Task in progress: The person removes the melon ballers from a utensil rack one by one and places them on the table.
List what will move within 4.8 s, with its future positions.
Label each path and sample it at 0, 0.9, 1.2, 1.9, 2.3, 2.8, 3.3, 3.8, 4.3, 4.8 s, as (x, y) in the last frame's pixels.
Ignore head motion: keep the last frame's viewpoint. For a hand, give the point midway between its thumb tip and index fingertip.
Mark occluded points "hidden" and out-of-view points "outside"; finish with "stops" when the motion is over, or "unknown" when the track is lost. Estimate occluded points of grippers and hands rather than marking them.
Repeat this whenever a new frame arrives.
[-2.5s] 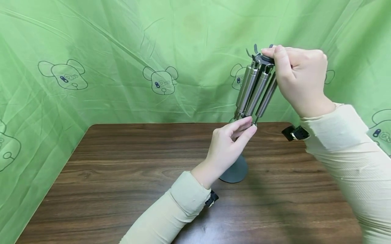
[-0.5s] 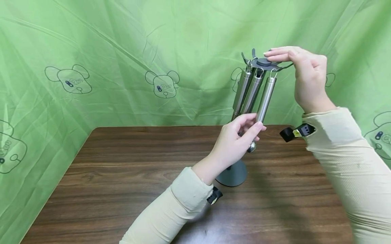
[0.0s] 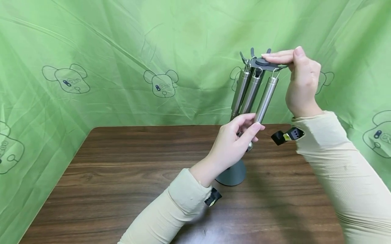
steel melon baller: (264, 105) (244, 120) (234, 128) (213, 145) (213, 152) (204, 156) (200, 161) (200, 171) (199, 175) (199, 178)
left hand: (260, 120) (243, 137) (234, 142) (214, 155) (214, 163) (205, 163) (202, 167) (202, 173) (201, 176) (200, 181)

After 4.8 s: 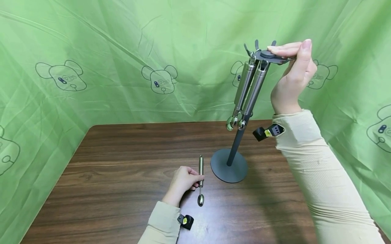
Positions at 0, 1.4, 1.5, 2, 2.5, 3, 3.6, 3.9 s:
left hand: (201, 179) (202, 176) (201, 175) (203, 161) (222, 135) (235, 111) (251, 100) (257, 104)

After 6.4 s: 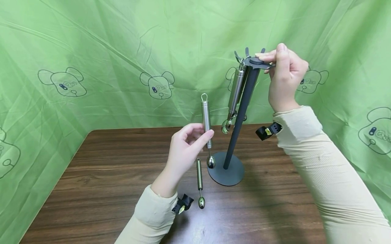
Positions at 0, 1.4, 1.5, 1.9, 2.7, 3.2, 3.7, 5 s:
steel melon baller: (207, 127) (187, 147) (187, 150) (187, 159) (185, 169) (186, 173) (187, 178) (190, 179)
left hand: (209, 132) (189, 151) (188, 154) (188, 161) (186, 170) (187, 174) (188, 178) (191, 179)
right hand: (271, 49) (258, 52) stops

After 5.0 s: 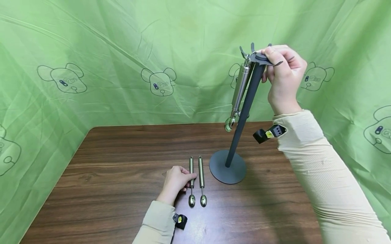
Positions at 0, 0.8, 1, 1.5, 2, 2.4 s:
left hand: (192, 177) (192, 177) (193, 177) (190, 175) (195, 151) (211, 133)

